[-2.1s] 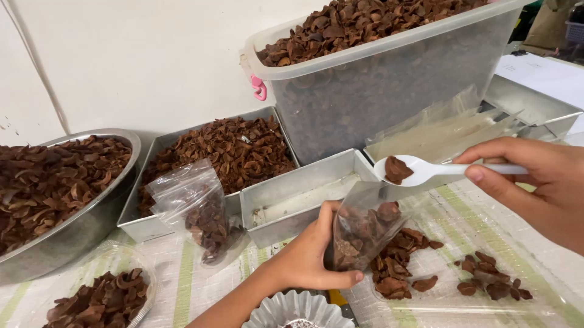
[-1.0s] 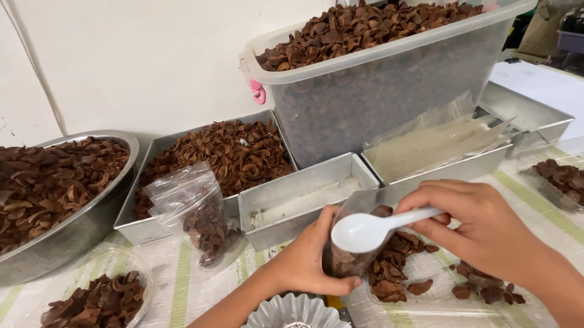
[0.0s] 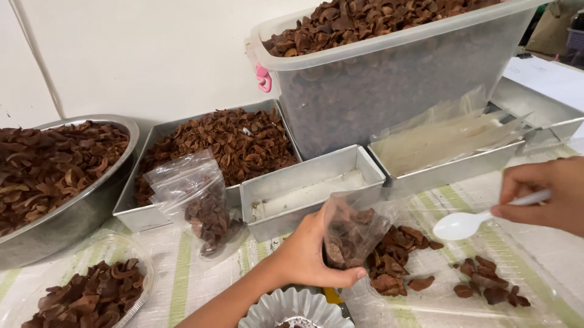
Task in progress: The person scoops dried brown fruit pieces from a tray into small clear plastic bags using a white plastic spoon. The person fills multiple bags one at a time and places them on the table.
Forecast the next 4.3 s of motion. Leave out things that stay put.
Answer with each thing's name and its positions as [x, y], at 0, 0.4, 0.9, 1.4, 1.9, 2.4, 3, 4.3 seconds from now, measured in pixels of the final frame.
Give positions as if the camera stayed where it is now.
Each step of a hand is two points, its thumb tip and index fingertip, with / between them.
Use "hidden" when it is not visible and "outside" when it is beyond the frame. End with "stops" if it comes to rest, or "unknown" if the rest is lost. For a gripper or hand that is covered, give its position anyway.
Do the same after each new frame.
white plastic spoon: [485, 215] [446, 216] [474, 182] [445, 165] [484, 216] [448, 243] [443, 252] [487, 199]
left hand: [362, 271]/[354, 218] [362, 270]/[351, 218] [364, 270]/[353, 222] [363, 269]/[355, 201] [362, 268]/[350, 216] [362, 268]/[352, 213] [365, 268]/[353, 209] [367, 271]/[352, 222]
right hand: [490, 212]/[513, 212] [449, 212]/[457, 219] [488, 179]/[483, 179] [475, 174]/[472, 157] [488, 209]/[506, 207] [451, 240]/[462, 242] [442, 246]/[456, 247] [498, 189]/[493, 194]

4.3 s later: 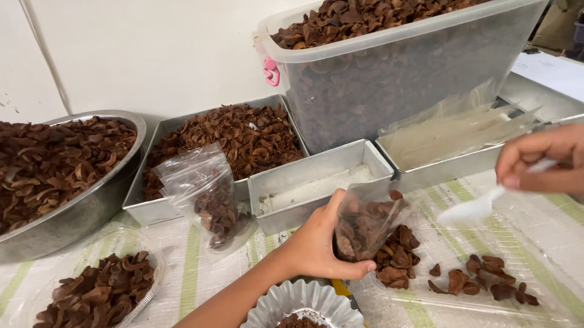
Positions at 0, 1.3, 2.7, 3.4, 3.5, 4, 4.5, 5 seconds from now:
white plastic spoon: [493, 195] [454, 158] [443, 161] [384, 189] [374, 197] [489, 216] [427, 231] [453, 211]
small open clear plastic bag of dried fruit pieces: [367, 224] [368, 223] [367, 222] [364, 228] [363, 228] [356, 219] [358, 218] [363, 221]
left hand: [373, 265]/[357, 217] [373, 263]/[358, 212] [372, 262]/[362, 207] [376, 270]/[369, 187] [374, 265]/[369, 200] [367, 256]/[358, 212] [367, 251]/[362, 206] [370, 257]/[362, 210]
right hand: [504, 185]/[499, 190] [478, 156]/[475, 151] [464, 169]/[460, 153] [412, 192]/[412, 182] [404, 202]/[401, 189] [500, 210]/[501, 210] [430, 220]/[431, 230] [462, 201]/[453, 206]

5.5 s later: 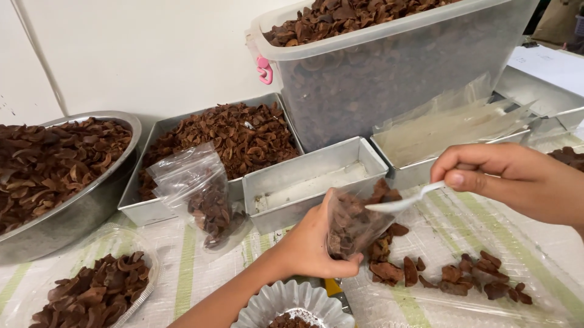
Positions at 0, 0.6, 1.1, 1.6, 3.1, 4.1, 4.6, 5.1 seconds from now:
white plastic spoon: [411, 200] [476, 233] [429, 239] [418, 236] [389, 198] [414, 191] [443, 199] [415, 212]
small open clear plastic bag of dried fruit pieces: [358, 223] [358, 223] [360, 226] [362, 226] [362, 229] [345, 222] [350, 225] [357, 222]
left hand: [362, 259]/[352, 213] [361, 255]/[359, 204] [365, 266]/[356, 207] [368, 265]/[356, 210] [366, 265]/[350, 210] [358, 247]/[342, 207] [364, 254]/[346, 210] [368, 255]/[351, 209]
right hand: [447, 176]/[431, 190] [481, 219]/[482, 230] [432, 230]/[435, 237] [420, 228]/[420, 233] [414, 198]/[399, 194] [428, 185]/[431, 192] [456, 190]/[458, 202] [427, 202]/[420, 212]

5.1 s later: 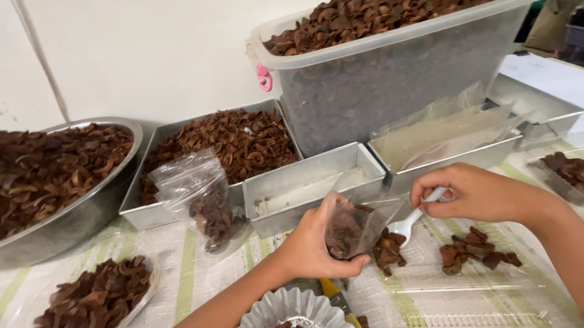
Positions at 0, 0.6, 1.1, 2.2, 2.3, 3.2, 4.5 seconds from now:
white plastic spoon: [413, 217] [424, 224] [447, 174] [411, 206] [414, 209] [410, 227] hidden
left hand: [367, 259]/[351, 214] [369, 260]/[353, 216] [370, 260]/[353, 218] [366, 257]/[358, 210] stops
right hand: [425, 206]/[419, 217] [426, 212]/[425, 222] [469, 164]/[460, 173] [420, 208]/[422, 213] [423, 212]/[424, 216] [437, 218]/[418, 232] [387, 306]/[396, 303]

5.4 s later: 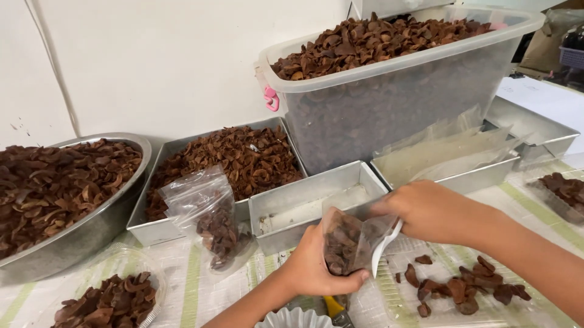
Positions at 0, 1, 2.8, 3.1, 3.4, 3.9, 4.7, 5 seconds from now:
white plastic spoon: [385, 243] [393, 244] [472, 297] [455, 291] [441, 279] [427, 274] [419, 267] [455, 211]
small open clear plastic bag of dried fruit pieces: [351, 241] [350, 243] [363, 244] [364, 244] [361, 242] stops
left hand: [365, 273]/[354, 232] [364, 276]/[354, 231] [371, 276]/[350, 238] [374, 276]/[348, 241] [367, 271]/[346, 236] [371, 270]/[345, 237] [380, 275]/[357, 227] [374, 275]/[358, 218]
right hand: [401, 220]/[366, 229] [412, 217]/[395, 222] [511, 318]/[485, 294] [496, 302]/[466, 285] [477, 286]/[448, 274] [450, 268]/[425, 273] [441, 248]/[420, 262] [481, 200]/[448, 204]

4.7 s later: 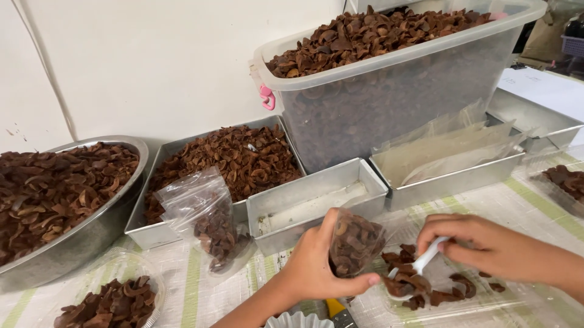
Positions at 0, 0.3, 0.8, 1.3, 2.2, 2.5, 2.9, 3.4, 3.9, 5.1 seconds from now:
white plastic spoon: [418, 265] [454, 207] [467, 185] [458, 220] [441, 283] [463, 258] [417, 189] [445, 235] [438, 268] [466, 217]
left hand: [377, 276]/[353, 227] [371, 275]/[354, 217] [369, 271]/[355, 214] [369, 270]/[356, 211] [372, 269]/[358, 209] [371, 270]/[358, 213] [371, 269]/[357, 211] [372, 269]/[359, 213] stops
right hand: [441, 246]/[419, 260] [480, 196]/[446, 200] [528, 186]/[499, 174] unknown

